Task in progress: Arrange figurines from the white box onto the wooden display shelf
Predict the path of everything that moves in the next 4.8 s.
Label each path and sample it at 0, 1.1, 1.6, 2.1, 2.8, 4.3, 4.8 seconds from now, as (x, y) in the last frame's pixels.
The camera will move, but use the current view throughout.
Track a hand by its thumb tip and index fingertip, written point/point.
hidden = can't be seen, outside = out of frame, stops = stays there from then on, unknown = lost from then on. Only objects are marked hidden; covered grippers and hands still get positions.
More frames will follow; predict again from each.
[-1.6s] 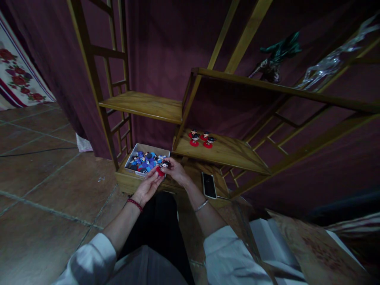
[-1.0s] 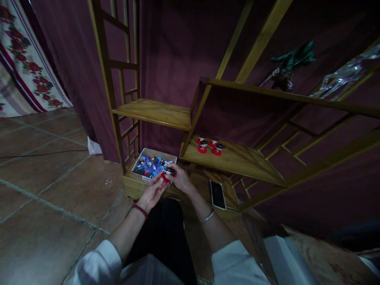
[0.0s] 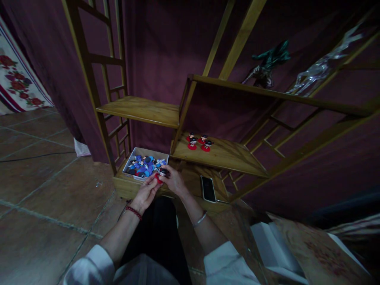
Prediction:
small red figurine with black hair: (161, 175) (165, 174) (170, 173) (178, 174) (179, 174) (181, 173) (179, 170)
left hand: (157, 180)/(156, 174) (159, 179)/(160, 172) (167, 177)/(167, 171) (178, 180)/(179, 176) (176, 178)/(178, 175) (178, 176)/(179, 174) (177, 172)/(179, 170)
right hand: (161, 178)/(160, 170) (165, 176)/(162, 167) (170, 175)/(168, 165) (179, 177)/(175, 168) (180, 177)/(175, 165) (182, 177)/(178, 165) (181, 173)/(179, 159)

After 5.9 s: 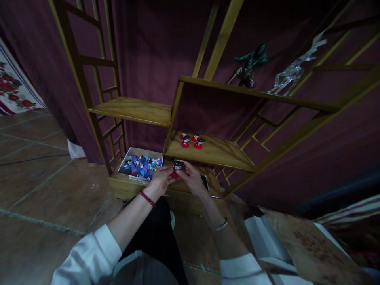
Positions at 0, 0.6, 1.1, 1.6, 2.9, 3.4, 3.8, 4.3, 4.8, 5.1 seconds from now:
small red figurine with black hair: (177, 169) (177, 169) (181, 167) (193, 162) (209, 152) (209, 152) (206, 155) (185, 168) (165, 170) (158, 170)
left hand: (174, 170)/(174, 168) (174, 170)/(174, 169) (179, 170)/(179, 167) (195, 171)/(194, 163) (210, 161)/(211, 152) (208, 161)/(209, 153) (206, 163)/(206, 155) (187, 175)/(183, 168) (164, 178)/(162, 172) (155, 177)/(156, 171)
right hand: (177, 172)/(177, 162) (178, 173)/(177, 162) (182, 170)/(182, 160) (194, 165)/(194, 156) (212, 155)/(212, 147) (210, 154)/(210, 147) (207, 157)/(206, 150) (186, 170)/(187, 163) (164, 173)/(164, 163) (158, 173)/(157, 164)

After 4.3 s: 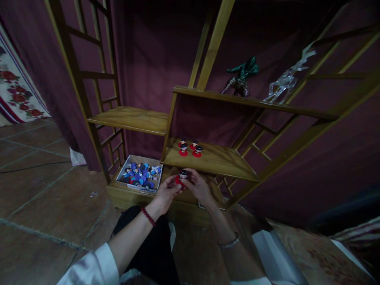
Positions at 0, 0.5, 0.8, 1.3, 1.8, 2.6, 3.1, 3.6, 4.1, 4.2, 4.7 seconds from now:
small red figurine with black hair: (182, 177) (161, 180) (154, 180) (150, 179) (151, 181) (182, 176) (196, 172) (202, 170) (198, 174) (193, 175) (185, 175)
left hand: (182, 185)/(179, 178) (159, 189)/(158, 181) (150, 187)/(151, 180) (146, 186)/(147, 180) (148, 186)/(149, 181) (177, 181)/(178, 175) (192, 178)/(192, 173) (200, 176)/(200, 172) (197, 178)/(196, 175) (193, 179)/(191, 175) (186, 178)/(183, 173)
right hand: (182, 180)/(183, 172) (159, 183)/(160, 172) (153, 182)/(153, 173) (149, 182)/(148, 172) (151, 183)/(148, 173) (184, 179)/(184, 164) (198, 176)/(198, 164) (205, 174)/(205, 163) (200, 176)/(199, 168) (195, 177)/(194, 168) (186, 177)/(185, 170)

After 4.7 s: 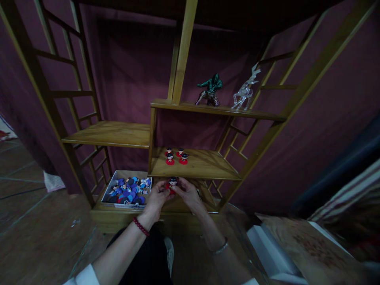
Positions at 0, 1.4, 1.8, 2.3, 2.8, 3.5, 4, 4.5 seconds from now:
small red figurine with black hair: (173, 185) (191, 181) (196, 179) (198, 177) (200, 173) (204, 166) (204, 161) (200, 155)
left hand: (174, 188)/(171, 183) (192, 186)/(192, 181) (196, 184)/(195, 179) (197, 182)/(198, 176) (203, 181)/(202, 173) (201, 173)/(201, 166) (201, 171)/(203, 164) (203, 170)/(202, 160)
right hand: (173, 187)/(172, 180) (193, 184)/(191, 178) (197, 183)/(194, 177) (199, 181)/(196, 176) (202, 176)/(200, 172) (205, 169)/(204, 166) (204, 162)/(203, 161) (199, 157)/(199, 155)

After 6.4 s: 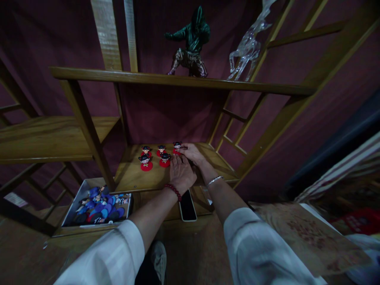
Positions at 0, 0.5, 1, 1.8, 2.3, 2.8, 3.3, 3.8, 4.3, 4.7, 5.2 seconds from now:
left hand: (193, 168)/(183, 156) (192, 168)/(183, 156) (192, 168)/(183, 157) (193, 168)/(184, 157) (193, 168)/(184, 157) (193, 168)/(184, 157) (193, 169)/(185, 159) (194, 172)/(187, 163) (188, 187)/(192, 183) (168, 203)/(174, 200) (142, 221)/(149, 215)
right hand: (177, 150)/(176, 148) (178, 150)/(177, 148) (178, 150)/(178, 146) (177, 150)/(178, 144) (178, 151)/(177, 145) (177, 151)/(177, 144) (178, 151)/(178, 142) (182, 150)/(184, 144) (186, 159)/(186, 156) (174, 181)/(174, 174) (144, 210)/(143, 203)

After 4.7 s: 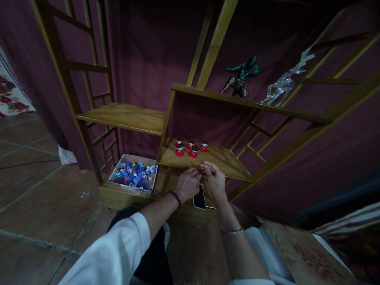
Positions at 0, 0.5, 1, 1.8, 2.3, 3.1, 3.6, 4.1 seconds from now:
left hand: (198, 180)/(202, 180) (175, 189)/(179, 187) (153, 192)/(156, 191) (141, 193)/(138, 187) (140, 191)/(139, 188) (138, 194)/(139, 186) unknown
right hand: (205, 166)/(204, 163) (180, 180)/(177, 177) (156, 186)/(151, 184) (144, 193)/(142, 187) stops

